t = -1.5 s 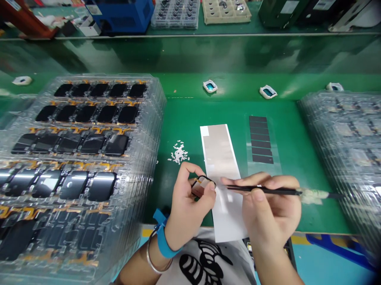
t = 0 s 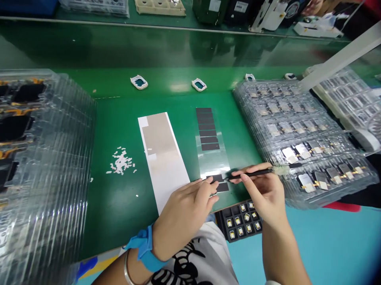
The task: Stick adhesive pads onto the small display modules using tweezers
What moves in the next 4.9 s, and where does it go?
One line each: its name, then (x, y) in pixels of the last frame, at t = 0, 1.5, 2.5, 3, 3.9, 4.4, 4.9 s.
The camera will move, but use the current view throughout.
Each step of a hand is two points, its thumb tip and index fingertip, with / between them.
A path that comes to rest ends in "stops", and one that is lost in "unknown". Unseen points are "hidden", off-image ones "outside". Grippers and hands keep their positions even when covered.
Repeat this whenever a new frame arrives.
black tweezers with taped grip: (265, 172) (240, 195) (201, 189) (200, 188) (202, 192) (200, 188) (196, 193)
small display module with orange flex cable: (213, 192) (160, 194) (153, 179) (153, 178) (154, 179) (156, 181) (157, 182)
left hand: (216, 195)/(218, 191) (174, 191)/(181, 184) (156, 185)/(159, 152) (155, 183)/(160, 152) (154, 184)/(160, 152) (156, 181)/(164, 155) (156, 181)/(165, 154)
right hand: (241, 174)/(245, 173) (207, 195)/(222, 193) (175, 184)/(182, 183) (175, 184)/(181, 182) (176, 187)/(179, 186) (179, 184)/(184, 184) (173, 189)/(176, 189)

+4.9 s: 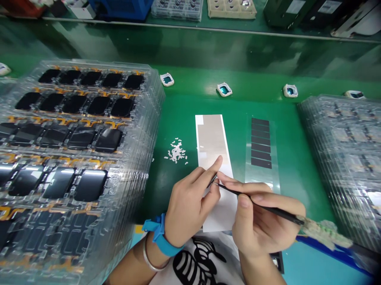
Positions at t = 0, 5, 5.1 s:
black tweezers with taped grip: (282, 214) outside hidden
right hand: (239, 196)/(258, 201) outside outside

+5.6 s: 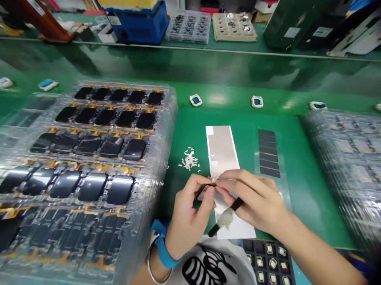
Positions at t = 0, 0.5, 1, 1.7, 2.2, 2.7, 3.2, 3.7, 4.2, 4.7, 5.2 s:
black tweezers with taped grip: (232, 209) (224, 208) (228, 162) (231, 167) (233, 168) (231, 179) (233, 166) (265, 162) (261, 163) (272, 159) (307, 182)
small display module with orange flex cable: (206, 188) (206, 191) (213, 194) (203, 192) (207, 190) (204, 189) (207, 190) (228, 199) (230, 198) (226, 195) (218, 192)
left hand: (212, 188)/(215, 190) (212, 188)/(216, 191) (218, 196)/(222, 199) (202, 185)/(202, 189) (205, 184)/(205, 189) (205, 184)/(201, 185) (209, 188)/(206, 186) (229, 202)/(236, 196) (229, 201)/(237, 194) (225, 197)/(231, 196) (214, 183)/(215, 185)
right hand: (224, 187)/(218, 187) (225, 186)/(215, 183) (212, 166)/(215, 171) (207, 184)/(215, 187) (207, 187)/(213, 193) (205, 190)/(212, 191) (221, 170)/(223, 179) (241, 167)/(243, 169) (238, 165)/(242, 168) (251, 161)/(255, 161) (267, 180)/(278, 180)

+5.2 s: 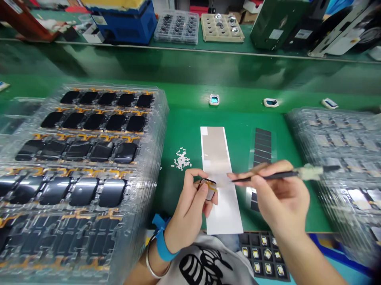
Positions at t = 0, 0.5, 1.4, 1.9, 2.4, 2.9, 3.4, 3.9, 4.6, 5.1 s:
black tweezers with taped grip: (283, 175) (261, 188) (259, 187) (259, 187) (259, 187) (281, 192) (325, 205) (324, 208) (328, 208) (356, 211)
small display module with orange flex cable: (208, 189) (208, 190) (206, 190) (206, 189) (206, 189) (200, 190) (248, 207) (262, 209) (260, 208) (243, 204)
left hand: (204, 181)/(206, 182) (204, 182)/(206, 185) (205, 183)/(206, 185) (206, 183)/(206, 185) (205, 181)/(205, 186) (211, 184)/(200, 185) (249, 210)/(254, 210) (263, 214)/(264, 212) (261, 212)/(264, 210) (249, 206)/(256, 204)
right hand: (250, 175)/(259, 175) (235, 187)/(242, 188) (234, 185)/(239, 185) (234, 185)/(240, 185) (234, 184)/(239, 185) (256, 186)/(263, 187) (292, 197)/(300, 199) (292, 198)/(295, 200) (294, 198)/(300, 202) (316, 198)/(328, 203)

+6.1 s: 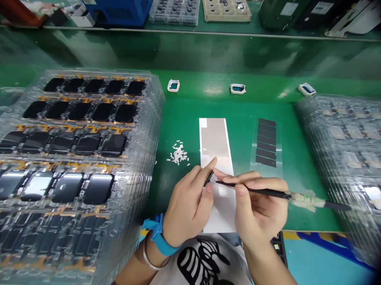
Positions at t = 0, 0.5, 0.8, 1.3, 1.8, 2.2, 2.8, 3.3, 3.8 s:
black tweezers with taped grip: (277, 193) (276, 193) (276, 194) (275, 198) (277, 195) (276, 190) (276, 191) (277, 198) (283, 201)

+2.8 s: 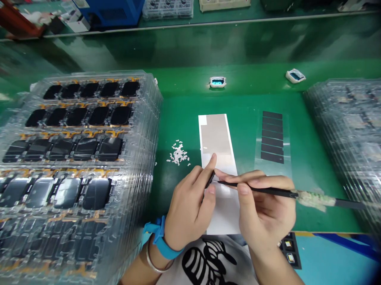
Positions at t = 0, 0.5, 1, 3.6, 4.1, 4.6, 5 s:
black tweezers with taped grip: (283, 192) (284, 200) (292, 203) hidden hidden hidden (218, 203)
small display module with orange flex cable: hidden hidden hidden outside outside (228, 212) (185, 179)
left hand: (211, 184)/(216, 154) (211, 184)/(218, 156) (213, 183)/(221, 159) outside outside (237, 215)/(250, 217) (193, 172)/(198, 176)
right hand: (238, 186)/(252, 186) (235, 189)/(248, 190) (239, 191)/(256, 192) unknown

